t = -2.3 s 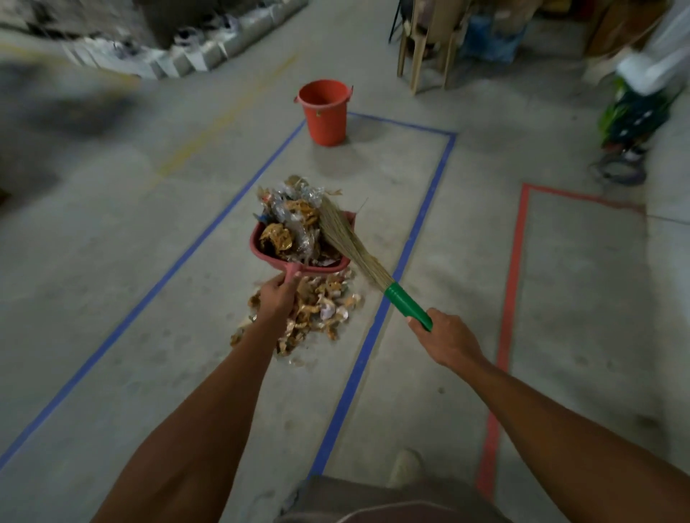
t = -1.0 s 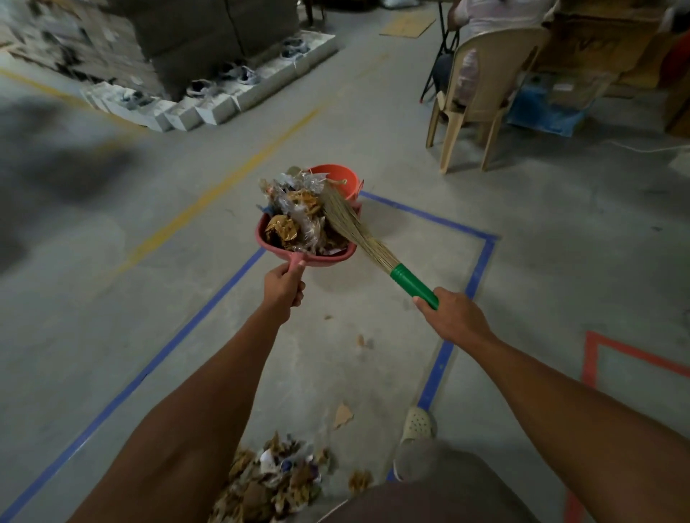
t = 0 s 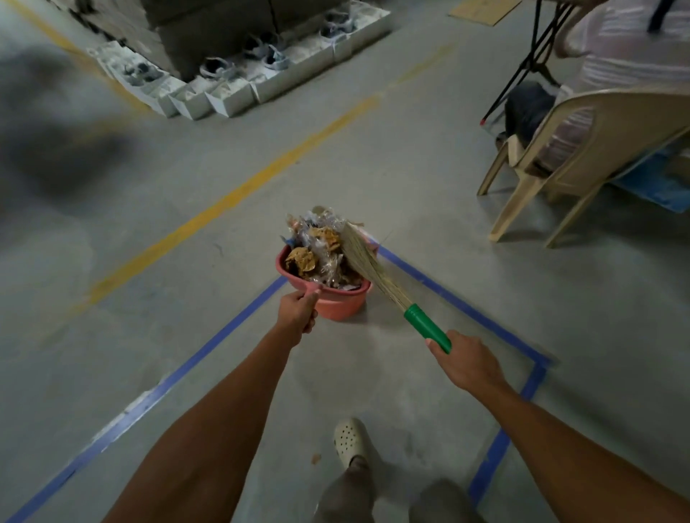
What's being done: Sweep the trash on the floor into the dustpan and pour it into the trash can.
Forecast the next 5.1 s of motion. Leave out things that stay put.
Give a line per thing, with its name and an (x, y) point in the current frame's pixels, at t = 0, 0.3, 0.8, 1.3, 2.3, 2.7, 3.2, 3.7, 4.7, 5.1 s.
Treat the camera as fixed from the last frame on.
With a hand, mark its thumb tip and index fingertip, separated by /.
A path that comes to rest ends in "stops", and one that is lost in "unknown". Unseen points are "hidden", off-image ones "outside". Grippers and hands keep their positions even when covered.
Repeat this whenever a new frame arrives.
pink plastic dustpan: (323, 272) (329, 252) (319, 242) (321, 230) (176, 440) outside outside hidden hidden hidden
grass broom with green handle: (416, 316) (404, 275) (397, 259) (398, 252) (282, 334) outside outside outside outside outside
bunch of plastic wrappers and crumpled paper: (319, 251) (319, 252) (341, 280) (341, 280) (341, 280) hidden hidden hidden hidden hidden
left hand: (318, 292)/(319, 304) (327, 261)/(325, 269) (332, 245)/(324, 246) (331, 236)/(324, 247) (200, 452)/(227, 462) outside outside unknown
right hand: (430, 339)/(447, 355) (416, 290)/(429, 298) (408, 269)/(418, 270) (411, 263)/(421, 265) (301, 342)/(316, 338) outside/(259, 519) outside outside unknown

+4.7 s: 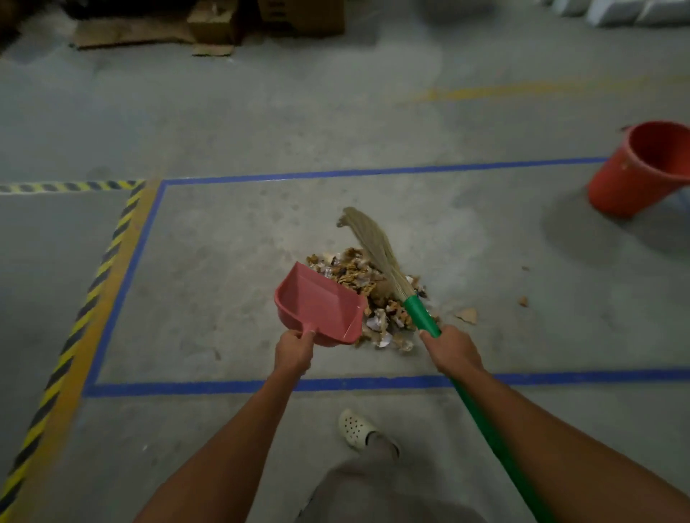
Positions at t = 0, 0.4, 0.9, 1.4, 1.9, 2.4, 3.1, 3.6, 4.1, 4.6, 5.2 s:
pink plastic dustpan: (320, 306) (337, 346) (340, 357) (346, 351) (362, 347) (364, 343) (352, 336) (353, 338) (348, 338) (346, 330) (344, 334)
grass broom with green handle: (418, 313) (445, 403) (441, 418) (420, 404) (403, 405) (408, 390) (390, 369) (400, 395) (408, 388) (407, 342) (384, 371)
bunch of cardboard scraps and foil: hidden hidden (392, 317) (392, 317) (381, 328) (370, 338) (359, 328) (357, 334) (351, 334) (351, 322) (350, 323)
left hand: (314, 324)/(312, 344) (325, 360)/(315, 383) (329, 372)/(322, 382) (335, 358)/(328, 367) (355, 352)/(347, 360) (355, 349)/(349, 358) (348, 342)/(342, 348) (346, 347)/(343, 356) (342, 346)/(339, 355) (340, 335)/(336, 342) (338, 340)/(336, 349)
right hand: (420, 331)/(436, 342) (439, 419)/(443, 442) (434, 427)/(431, 446) (416, 410)/(415, 423) (402, 417)/(409, 423) (404, 406)/(408, 413) (391, 377)/(398, 384) (400, 414)/(409, 418) (402, 399)/(407, 409) (403, 340)/(408, 356) (383, 378)/(391, 385)

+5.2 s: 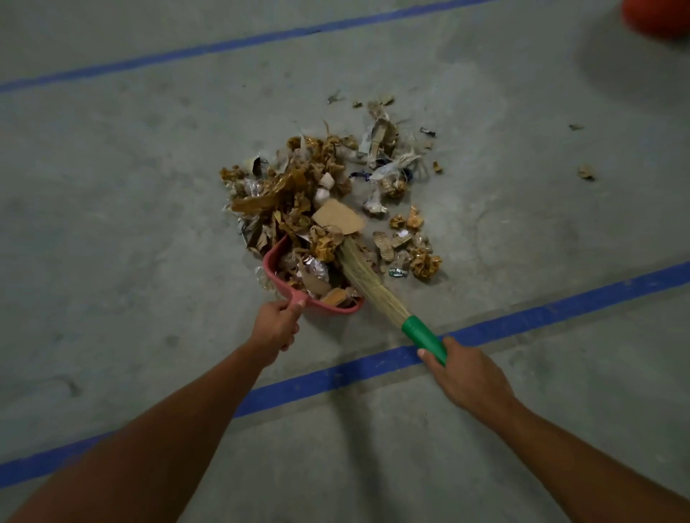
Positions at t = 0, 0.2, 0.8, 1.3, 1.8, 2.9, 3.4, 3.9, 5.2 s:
pink plastic dustpan: (313, 280) (315, 275) (332, 186) hidden hidden hidden hidden hidden outside
grass broom with green handle: (418, 332) (436, 353) (559, 397) hidden hidden hidden hidden hidden outside
bunch of cardboard scraps and foil: (320, 264) (324, 259) (346, 192) (331, 29) outside outside outside outside outside
left hand: (304, 296)/(303, 317) (305, 301)/(306, 321) (314, 246)/(318, 279) unknown
right hand: (422, 348)/(441, 358) (439, 375)/(457, 388) (568, 452)/(600, 481) unknown

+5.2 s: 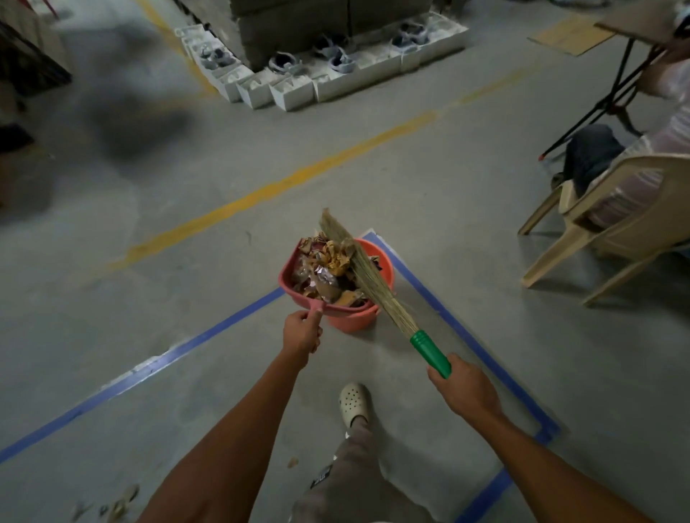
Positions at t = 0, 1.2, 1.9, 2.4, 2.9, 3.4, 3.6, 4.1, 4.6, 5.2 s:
pink plastic dustpan: (328, 280) (327, 250) (342, 249) (333, 270) (274, 392) outside outside outside outside outside
grass broom with green handle: (425, 345) (413, 268) (425, 268) (430, 292) (409, 408) outside outside outside outside outside
bunch of cardboard scraps and foil: (328, 271) (359, 295) (359, 295) (359, 295) (359, 295) (359, 295) hidden hidden hidden hidden
left hand: (322, 303)/(319, 324) (344, 262)/(340, 265) (342, 256)/(340, 274) (333, 313)/(343, 314) (282, 436)/(287, 448) outside outside outside unknown
right hand: (429, 367)/(446, 377) (422, 276)/(430, 277) (431, 279)/(442, 282) (433, 307)/(444, 314) (415, 434)/(432, 438) outside outside outside outside outside

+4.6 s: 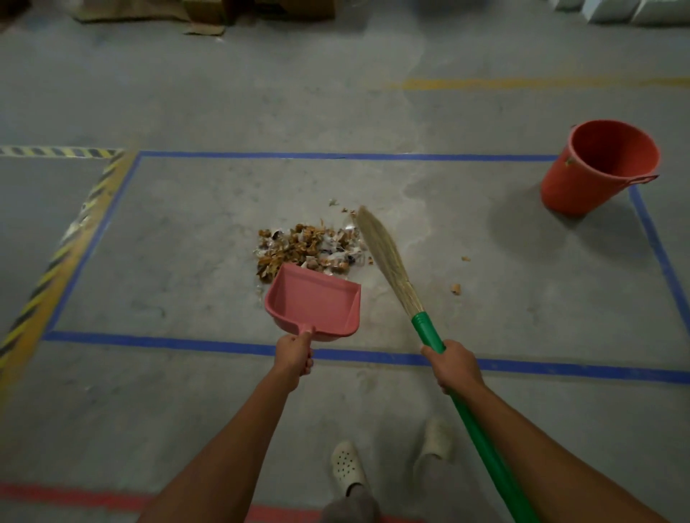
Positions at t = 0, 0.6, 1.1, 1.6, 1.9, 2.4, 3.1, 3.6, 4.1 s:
pink plastic dustpan: (314, 302) (307, 302) (365, 303) (396, 303) (374, 291) (358, 287) (301, 325) (304, 355) (301, 333)
grass broom with green handle: (426, 329) (372, 339) (417, 345) (444, 344) (416, 344) (431, 326) (373, 338) (379, 363) (364, 328)
heap of crumpled brown paper scraps: (300, 250) (300, 250) (300, 250) (300, 250) (300, 250) (300, 250) (300, 250) (300, 250) (293, 272)
left hand: (311, 328)/(309, 346) (304, 324)/(300, 339) (357, 318)/(353, 328) (385, 314)/(387, 322) (369, 314)/(373, 319) (356, 308)/(359, 314) (300, 349)/(305, 354) (303, 380)/(307, 384) (299, 360)/(303, 364)
right hand: (422, 346)/(435, 358) (365, 347)/(374, 362) (408, 346)/(412, 360) (437, 346)/(443, 357) (415, 352)/(424, 355) (424, 331)/(431, 336) (372, 350)/(379, 347) (383, 369)/(389, 363) (367, 336)/(374, 334)

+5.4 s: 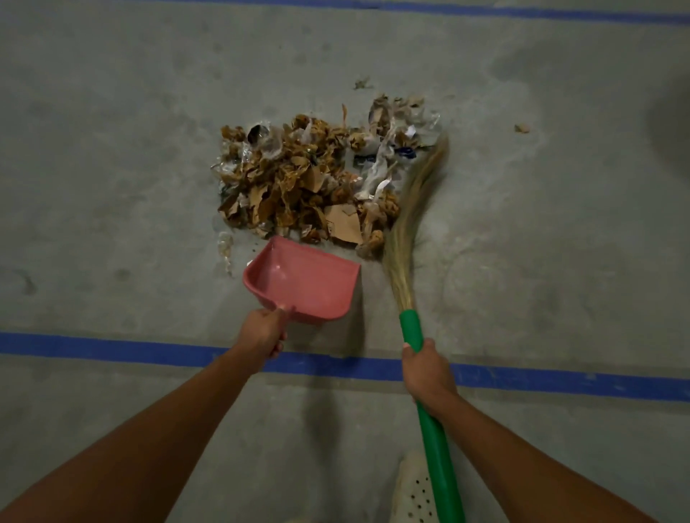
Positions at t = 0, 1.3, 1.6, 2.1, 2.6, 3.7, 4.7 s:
pink plastic dustpan: (302, 280) (275, 240) (277, 234) (227, 231) (232, 226) (221, 144) hidden
grass broom with green handle: (411, 328) (373, 256) (380, 278) (391, 231) (335, 244) (422, 266) hidden
heap of crumpled brown paper scraps: (296, 181) (277, 189) (278, 196) (264, 196) (259, 193) (263, 179) (250, 46)
left hand: (290, 304)/(285, 326) (266, 254)/(266, 271) (261, 261)/(266, 272) (217, 262)/(217, 276) (224, 246)/(224, 261) (219, 246)/(219, 247) unknown
right hand: (408, 344)/(418, 350) (378, 272)/(388, 258) (386, 295)/(399, 287) (392, 245)/(410, 254) (339, 253)/(355, 249) (426, 303)/(465, 309) unknown

